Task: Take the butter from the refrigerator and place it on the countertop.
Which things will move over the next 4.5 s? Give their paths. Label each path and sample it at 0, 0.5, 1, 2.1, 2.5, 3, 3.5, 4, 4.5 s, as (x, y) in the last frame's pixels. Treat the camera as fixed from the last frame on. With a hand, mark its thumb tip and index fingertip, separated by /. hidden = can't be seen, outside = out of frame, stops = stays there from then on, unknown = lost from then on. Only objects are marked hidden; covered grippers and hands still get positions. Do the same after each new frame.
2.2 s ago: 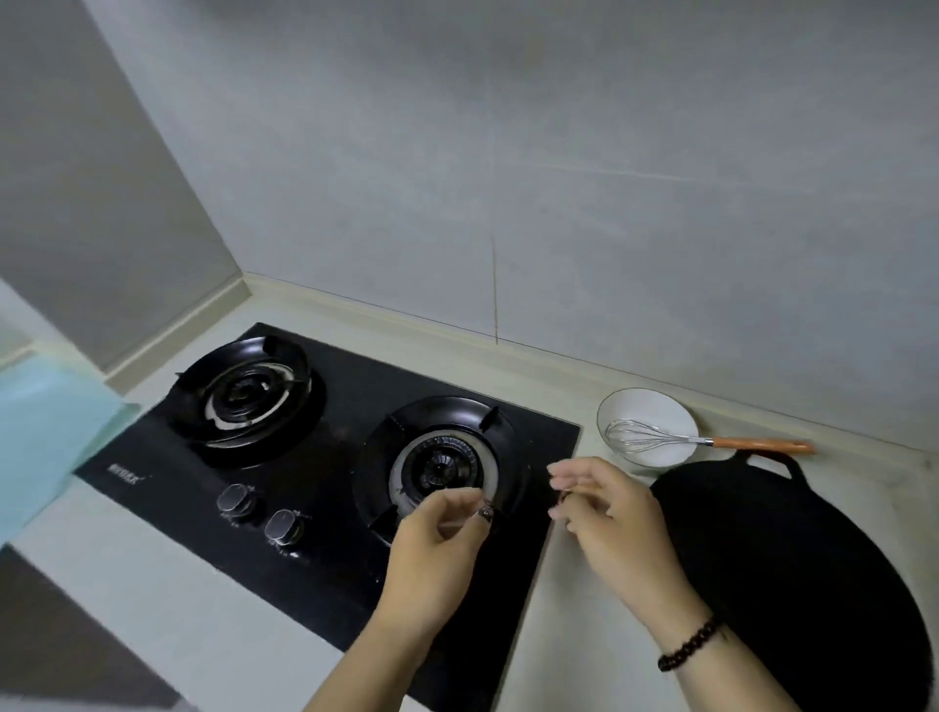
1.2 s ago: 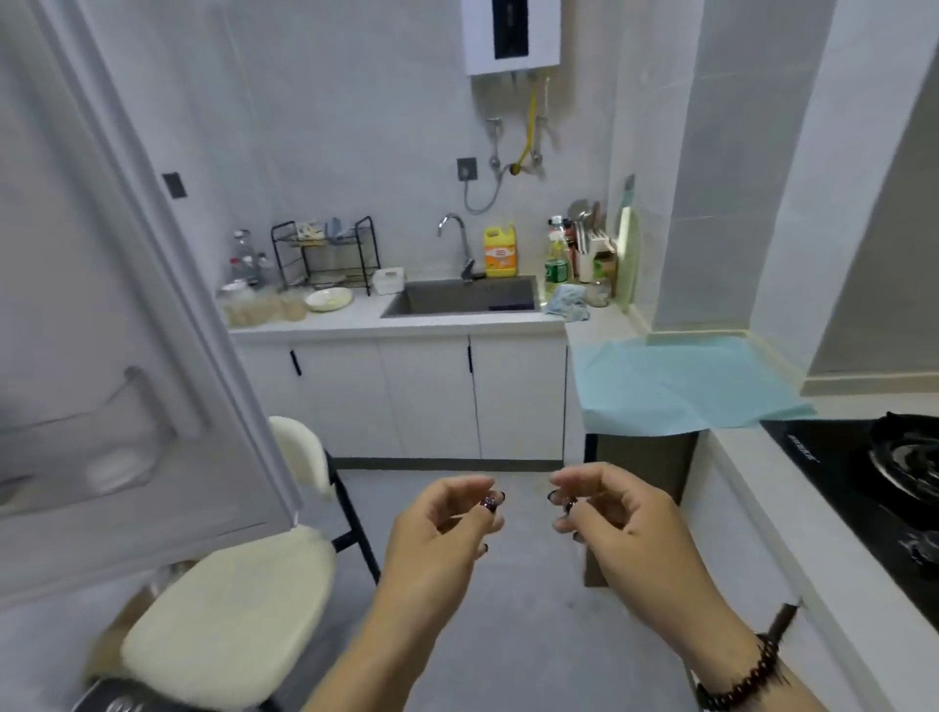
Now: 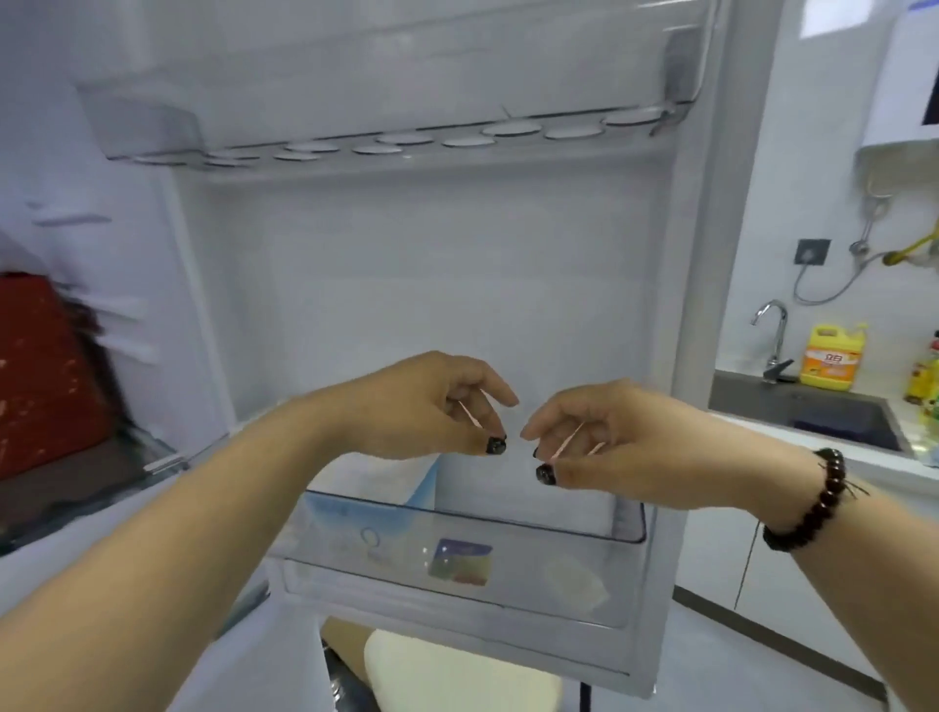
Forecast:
gold and blue butter packet: (461, 561) (461, 561) (466, 540) (716, 441) (678, 439) (803, 528) hidden hidden hidden
gold and blue butter packet: (575, 583) (575, 583) (577, 573) (801, 464) (727, 407) (765, 465) (855, 598) (635, 561) outside
white refrigerator door: (448, 301) (448, 301) (448, 301) (448, 301) (404, 309) (391, 317) (377, 374) (342, 387) outside
left hand: (504, 450)/(521, 412) (454, 545)/(490, 487) (460, 555)/(470, 525) (719, 436)/(734, 440) (669, 431)/(681, 434) (784, 507)/(804, 504) unknown
right hand: (536, 470)/(518, 443) (551, 602)/(589, 563) (565, 580)/(583, 544) (819, 450)/(791, 449) (727, 397)/(721, 382) (795, 463)/(765, 435) (924, 660)/(783, 555) (705, 616)/(594, 572) unknown

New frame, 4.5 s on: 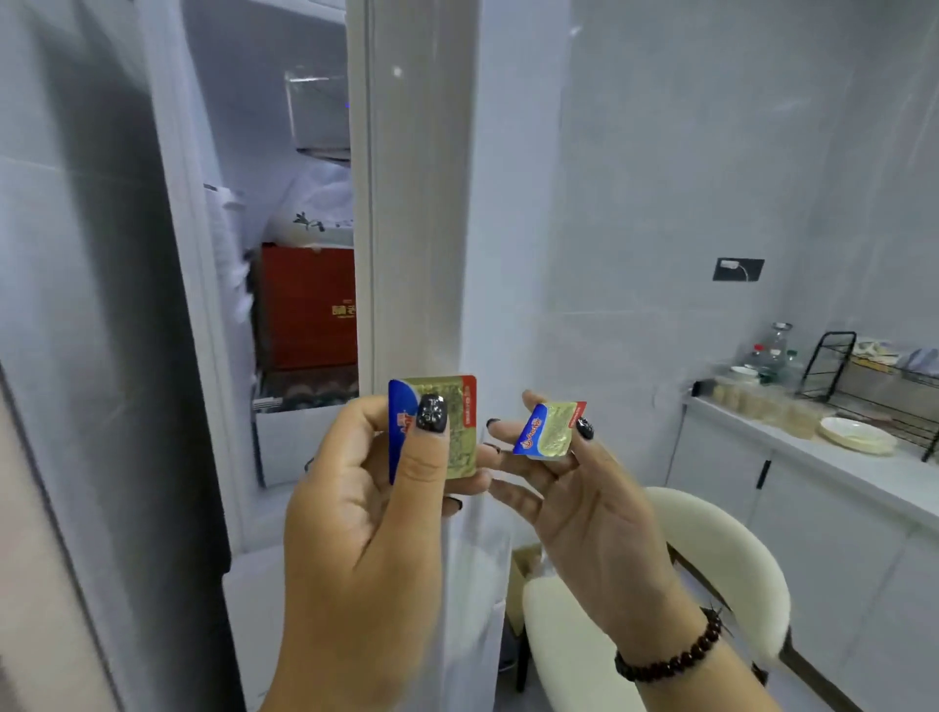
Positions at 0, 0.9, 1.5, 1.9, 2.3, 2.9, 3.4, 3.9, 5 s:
gold and blue butter packet: (433, 427) (229, 380) (304, 369) (450, 409) (696, 496) outside hidden hidden hidden
gold and blue butter packet: (550, 429) (327, 380) (378, 381) (528, 421) (827, 582) hidden hidden hidden hidden
white refrigerator door: (455, 294) (336, 297) (336, 297) (336, 297) (336, 297) hidden hidden hidden hidden
left hand: (434, 421)/(460, 414) (221, 368)/(238, 362) (294, 358)/(310, 357) (448, 404)/(459, 389) (707, 518)/(717, 475) outside unknown
right hand: (568, 423)/(516, 395) (328, 377)/(322, 354) (376, 378)/(371, 362) (532, 414)/(521, 393) (836, 574)/(802, 537) unknown

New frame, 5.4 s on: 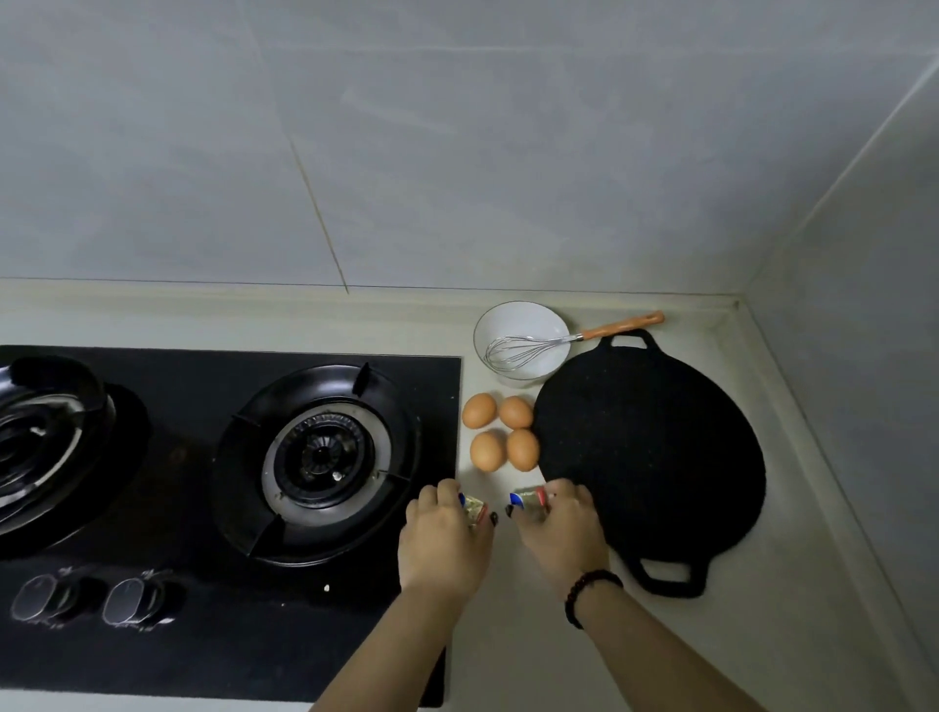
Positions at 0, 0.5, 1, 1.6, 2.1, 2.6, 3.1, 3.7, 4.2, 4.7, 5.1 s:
brown egg: (480, 411) (480, 411) (480, 411) (481, 408) (479, 410) (468, 372) (471, 346) (422, 328) (414, 320) (425, 331) (422, 328)
brown egg: (516, 413) (516, 413) (516, 413) (516, 413) (522, 404) (584, 384) (575, 349) (564, 317) (445, 316) (447, 327) (449, 336)
left hand: (488, 501)/(459, 482) (506, 487)/(470, 467) (490, 462)/(476, 422) (483, 409)/(470, 382) (484, 415)/(470, 390) (478, 374)/(490, 375) (480, 344)/(490, 346) (436, 333)/(425, 320) (424, 330)/(413, 312) (423, 339)/(419, 319) (439, 352)/(436, 322)
right hand: (517, 503)/(540, 495) (574, 479)/(571, 468) (512, 440)/(518, 427) (529, 415)/(542, 398) (511, 406)/(517, 395) (586, 374)/(572, 382) (575, 346)/(571, 335) (552, 319)/(560, 297) (453, 321)/(446, 318) (447, 324)/(447, 314) (492, 321)/(479, 307)

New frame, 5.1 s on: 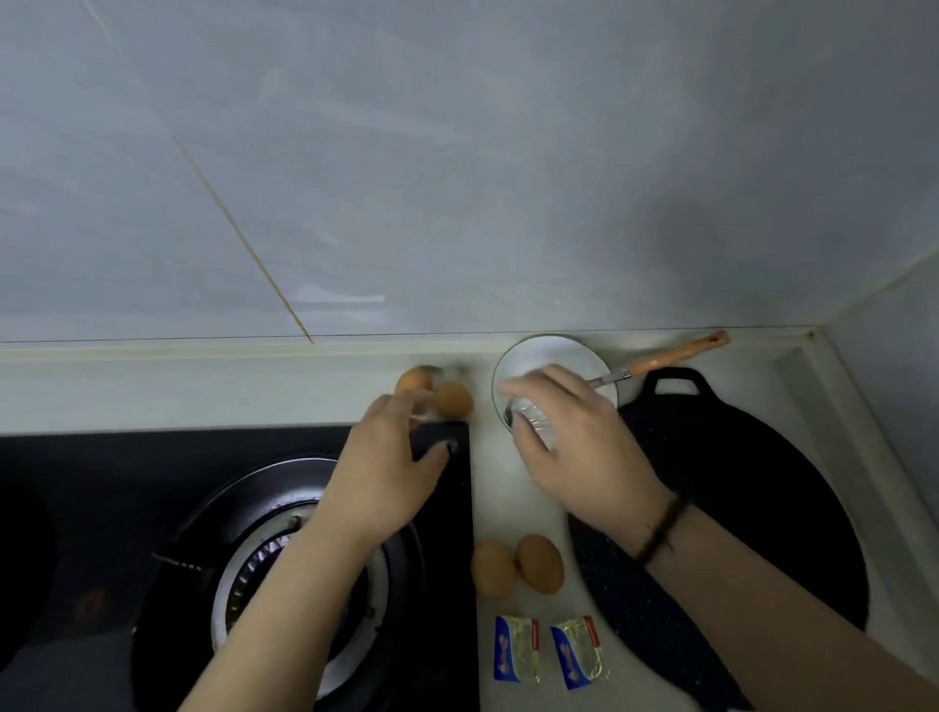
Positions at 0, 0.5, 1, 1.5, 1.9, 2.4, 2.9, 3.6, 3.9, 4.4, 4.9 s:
gold and blue butter packet: (516, 647) (516, 647) (516, 647) (516, 647) (516, 647) (516, 647) (516, 647) (528, 634) (443, 551) (190, 410) (214, 398)
gold and blue butter packet: (580, 652) (580, 652) (580, 652) (580, 652) (580, 652) (580, 652) (580, 652) (572, 624) (562, 532) (276, 390) (240, 398)
brown egg: (493, 568) (508, 573) (478, 513) (310, 390) (316, 397) (323, 394) (298, 400) (298, 400) (298, 400) (298, 400) hidden
brown egg: (540, 564) (542, 563) (553, 544) (376, 380) (363, 381) (369, 386) (353, 398) stops
left hand: (444, 446)/(436, 398) (498, 581)/(497, 537) (496, 547)/(483, 489) (326, 410)/(311, 371) (329, 416)/(322, 377) (333, 415)/(330, 373) (415, 533)/(426, 497) (544, 654)/(537, 594) (470, 590)/(462, 546) (198, 444)/(201, 392) (212, 421)/(236, 388)
right hand: (521, 414)/(501, 391) (525, 576)/(519, 514) (550, 566)/(542, 520) (358, 397)/(369, 345) (365, 391)/(358, 362) (366, 396)/(361, 372) (518, 571)/(494, 538) (567, 646)/(552, 574) (546, 576)/(540, 518) (259, 412)/(272, 394) (234, 403)/(237, 381)

